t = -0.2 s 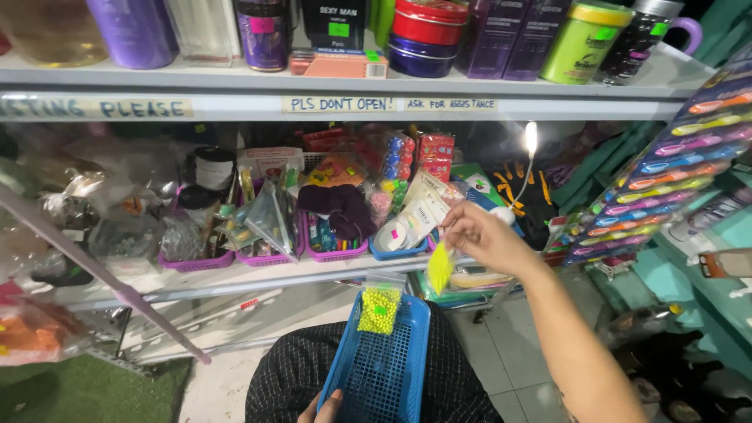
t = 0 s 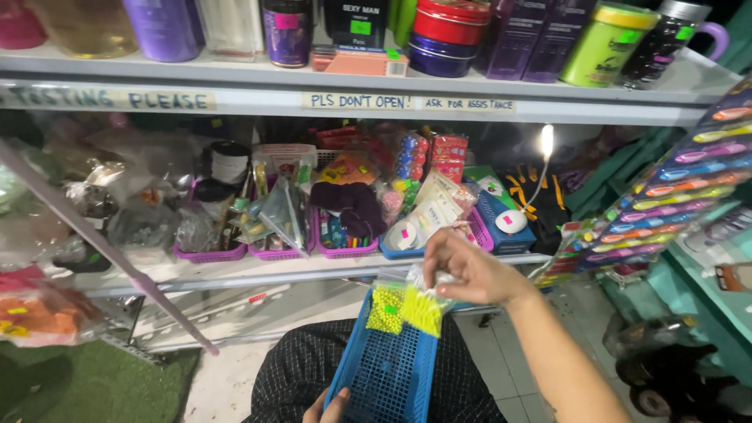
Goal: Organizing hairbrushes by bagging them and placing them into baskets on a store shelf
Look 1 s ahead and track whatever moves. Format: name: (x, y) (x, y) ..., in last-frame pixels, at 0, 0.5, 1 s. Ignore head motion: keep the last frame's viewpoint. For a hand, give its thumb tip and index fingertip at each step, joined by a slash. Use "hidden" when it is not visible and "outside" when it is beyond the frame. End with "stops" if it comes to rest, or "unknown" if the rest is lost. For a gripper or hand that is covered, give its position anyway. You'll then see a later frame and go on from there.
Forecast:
small bag of yellow beads: (423, 305) (392, 336) (375, 355)
blue plastic basket: (389, 364) (377, 365) (371, 376)
right hand: (437, 283)/(429, 253) (403, 328)/(393, 333) (403, 342)/(379, 335)

